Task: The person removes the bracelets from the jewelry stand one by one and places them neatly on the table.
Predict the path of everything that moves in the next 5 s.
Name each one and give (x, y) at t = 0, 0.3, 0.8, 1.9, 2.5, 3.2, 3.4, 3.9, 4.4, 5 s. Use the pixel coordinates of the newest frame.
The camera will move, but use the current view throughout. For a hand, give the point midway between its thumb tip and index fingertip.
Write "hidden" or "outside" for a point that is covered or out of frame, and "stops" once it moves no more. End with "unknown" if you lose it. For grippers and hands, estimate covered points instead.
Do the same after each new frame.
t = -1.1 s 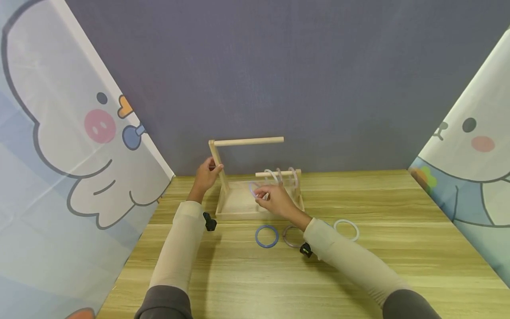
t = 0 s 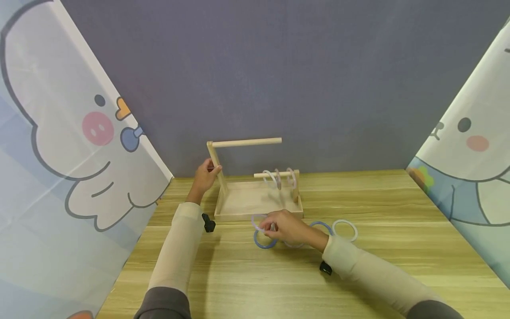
lavender bangle: (261, 223) (262, 232) (264, 249) (266, 264) stops
right hand: (261, 237) (263, 247) (263, 263) (266, 278) (269, 286) (268, 283) (266, 276) (262, 244) (267, 209) (271, 189)

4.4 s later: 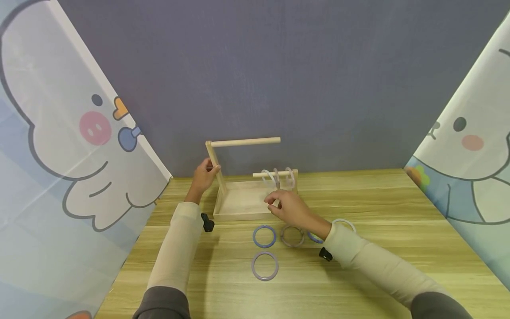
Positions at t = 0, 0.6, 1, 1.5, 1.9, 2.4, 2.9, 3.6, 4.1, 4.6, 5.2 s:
right hand: (266, 209) (270, 189) (270, 184) (270, 186) (270, 185) (267, 183) (262, 188) (260, 185) (264, 184) stops

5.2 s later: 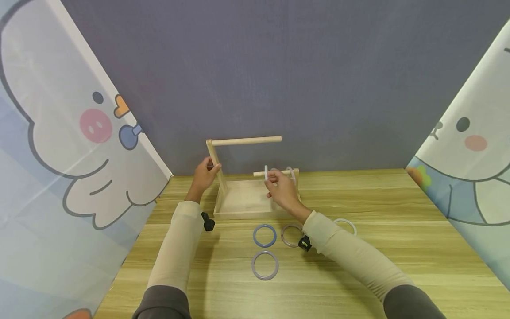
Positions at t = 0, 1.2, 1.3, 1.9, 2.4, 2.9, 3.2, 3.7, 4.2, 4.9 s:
pale white bangle: (266, 175) (263, 176) (263, 175) (259, 176) (253, 178) (254, 186) (259, 192) (265, 204) (273, 221) (286, 239)
right hand: (265, 180) (262, 180) (262, 180) (257, 181) (252, 183) (252, 192) (256, 199) (264, 213) (272, 232) (289, 252)

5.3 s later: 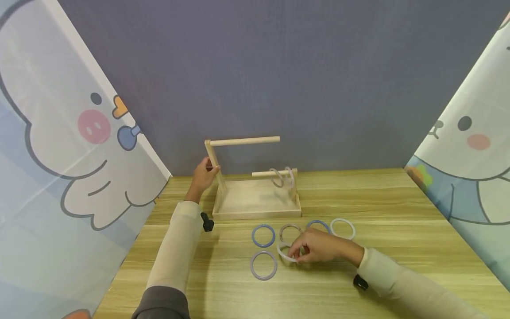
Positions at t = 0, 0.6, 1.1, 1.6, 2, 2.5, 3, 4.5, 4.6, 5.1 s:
right hand: (293, 267) (301, 277) (302, 279) (302, 279) (298, 272) (292, 241) (291, 213) (278, 183) (277, 182) (272, 182)

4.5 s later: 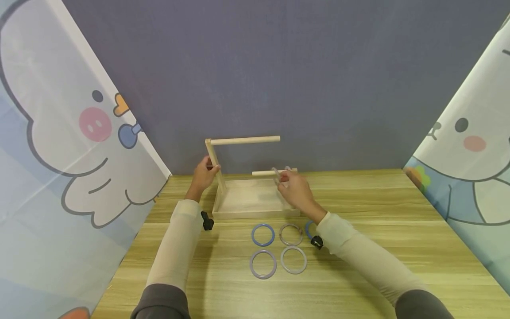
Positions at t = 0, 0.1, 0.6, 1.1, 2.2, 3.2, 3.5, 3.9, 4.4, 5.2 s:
right hand: (278, 182) (277, 182) (272, 182) (271, 181) (268, 181) (265, 182) (268, 180) (270, 181) (270, 179) (266, 177)

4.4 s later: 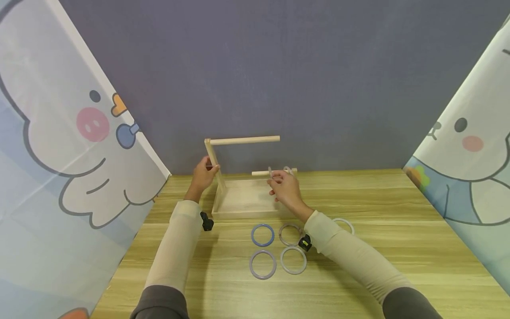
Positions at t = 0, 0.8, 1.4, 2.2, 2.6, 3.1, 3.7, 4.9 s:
translucent gray-mauve bangle: (270, 176) (267, 174) (261, 175) (251, 178) (252, 181) (257, 186) (267, 194) (294, 220)
right hand: (268, 179) (264, 177) (258, 178) (247, 181) (248, 185) (253, 192) (264, 200) (296, 228)

